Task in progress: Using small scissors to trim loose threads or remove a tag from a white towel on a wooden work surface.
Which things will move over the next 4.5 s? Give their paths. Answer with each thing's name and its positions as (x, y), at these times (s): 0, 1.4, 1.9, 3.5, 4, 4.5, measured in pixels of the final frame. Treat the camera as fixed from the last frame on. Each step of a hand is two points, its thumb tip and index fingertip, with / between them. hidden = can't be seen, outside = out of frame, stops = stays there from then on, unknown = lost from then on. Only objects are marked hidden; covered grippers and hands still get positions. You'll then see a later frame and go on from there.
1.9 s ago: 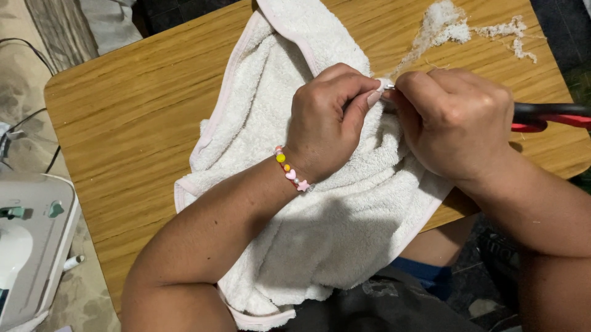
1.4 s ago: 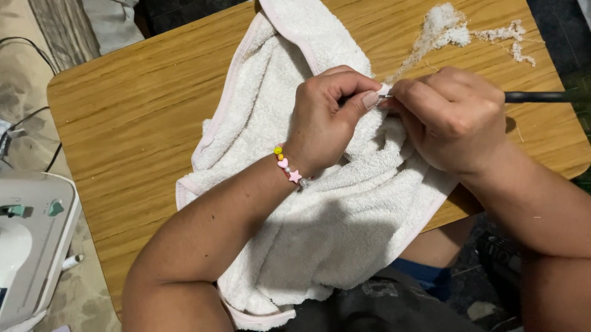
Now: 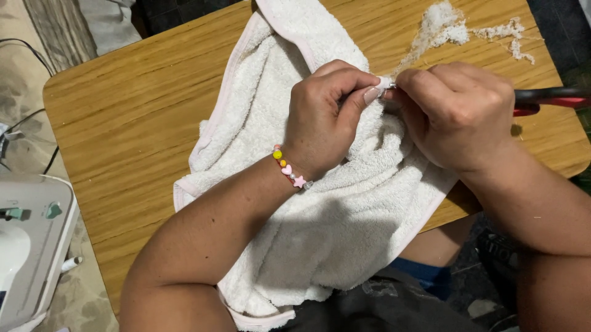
red and black scissors: (522, 101) (514, 90) (521, 75) hidden hidden (551, 107)
left hand: (377, 87)/(381, 87) (376, 92)/(381, 91) (374, 89)/(381, 87) (368, 85)/(379, 86) (340, 89)/(362, 81) (342, 89)/(372, 85)
right hand: (383, 91)/(406, 84) (379, 95)/(399, 85) (384, 100)/(408, 85) (505, 42)/(493, 39) unknown

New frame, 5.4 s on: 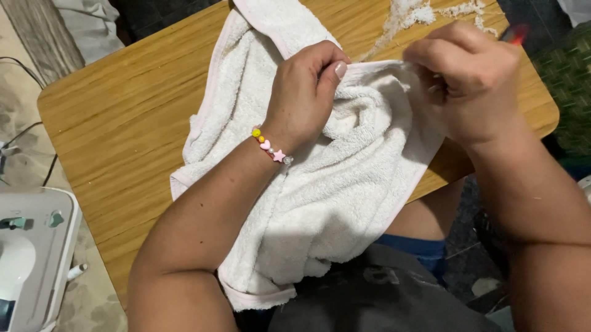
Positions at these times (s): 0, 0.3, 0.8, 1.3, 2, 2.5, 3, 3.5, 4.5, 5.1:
red and black scissors: (513, 38) (579, 69) (564, 68) (496, 65) (437, 91) (463, 64) (461, 66) (467, 58) (505, 39) (525, 87)
left hand: (339, 64)/(343, 77) (339, 61)/(340, 78) (339, 61)/(345, 77) (350, 72)/(350, 78) (351, 93)/(348, 116) (357, 103)/(348, 128) (360, 105)/(350, 128) (362, 105)/(352, 128) (368, 105)/(357, 127) (373, 101)/(368, 123)
right hand: (423, 59)/(409, 56) (493, 57)/(467, 52) (450, 29)/(439, 17) (402, 69)/(391, 66) (383, 88)/(388, 85) (379, 102)/(379, 99) (378, 102)/(384, 98) (390, 104)/(391, 95) (407, 68)/(416, 72) (413, 95)/(408, 64)

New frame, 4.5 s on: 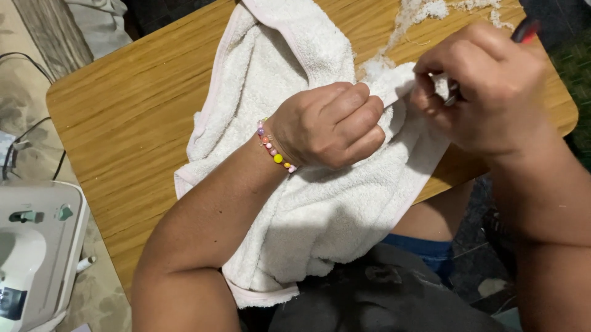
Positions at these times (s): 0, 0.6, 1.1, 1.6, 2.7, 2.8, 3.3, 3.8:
red and black scissors: (520, 37) (540, 90) (525, 114) (528, 116) (541, 116) (539, 115) (532, 112) (551, 110)
left hand: (372, 107)/(361, 129) (377, 102)/(373, 125) (375, 113)/(363, 128) (375, 117)/(363, 130) (374, 115)/(363, 130) (377, 118)/(364, 131) (378, 121)/(366, 131) (375, 116)/(366, 131)
right hand: (414, 67)/(425, 71) (421, 96)/(416, 63) (396, 114)/(406, 112) (394, 114)/(405, 110) (402, 104)/(415, 104) (400, 110)/(411, 109) (396, 113)/(412, 114) (403, 93)/(412, 76)

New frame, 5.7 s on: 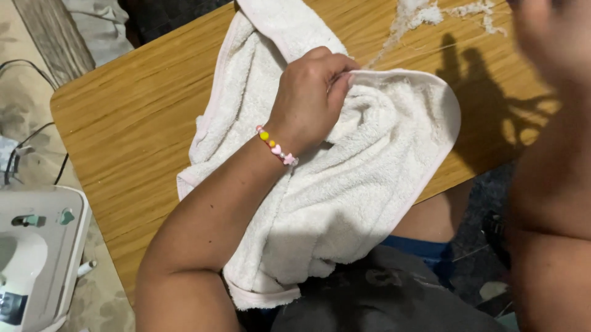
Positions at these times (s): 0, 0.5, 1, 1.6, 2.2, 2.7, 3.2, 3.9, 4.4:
red and black scissors: hidden (517, 49) (504, 77) (491, 85) (470, 66) (444, 99) (489, 88) (455, 63) hidden
left hand: (348, 76)/(358, 71) (355, 68)/(351, 85) (360, 72)/(358, 87) (364, 69)/(360, 88) (368, 77)/(367, 84) (362, 76)/(362, 85) (368, 79)/(367, 86) (368, 81)/(367, 86) (383, 99)/(381, 92)

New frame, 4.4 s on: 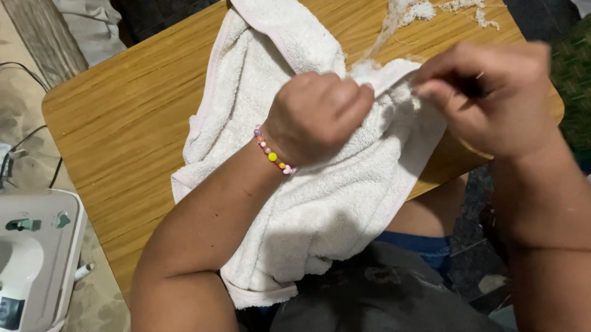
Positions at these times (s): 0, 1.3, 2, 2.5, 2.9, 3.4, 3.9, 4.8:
red and black scissors: hidden hidden (486, 85) (505, 70) (436, 69) (457, 66) (430, 78) (461, 66)
left hand: (375, 96)/(373, 90) (372, 116)/(362, 129) (361, 79)/(360, 88) (358, 75)/(354, 89) (368, 84)/(368, 89) (356, 76)/(354, 86) (359, 78)/(360, 88) (329, 86)/(356, 50)
right hand: (414, 95)/(415, 87) (439, 66)/(425, 68) (370, 91)/(380, 79) (403, 78)/(398, 82) (388, 105)/(373, 114) (404, 63)/(418, 34) (415, 68)/(401, 66) (362, 77)/(363, 71)

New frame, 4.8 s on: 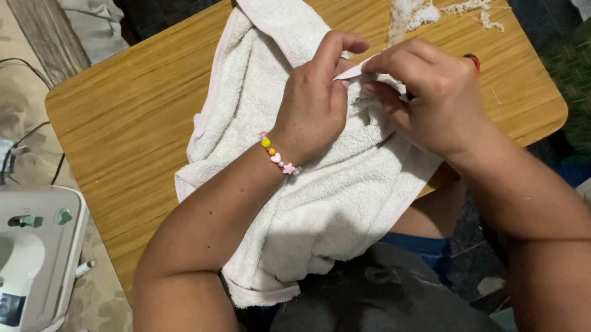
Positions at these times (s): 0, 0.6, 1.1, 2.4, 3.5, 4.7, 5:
red and black scissors: (469, 65) (408, 81) (417, 78) (431, 88) (415, 84) (419, 77) (414, 75)
left hand: (335, 84)/(364, 49) (367, 86)/(369, 79) (356, 80)/(376, 70) (362, 83)/(363, 65) (364, 69)/(368, 82) (376, 84)/(370, 83) (376, 88)/(365, 90)
right hand: (368, 76)/(370, 70) (385, 76)/(386, 77) (394, 75)/(385, 71) (387, 68)/(386, 64) (364, 80)/(385, 80) (386, 61)/(392, 66) (378, 65)/(377, 64)

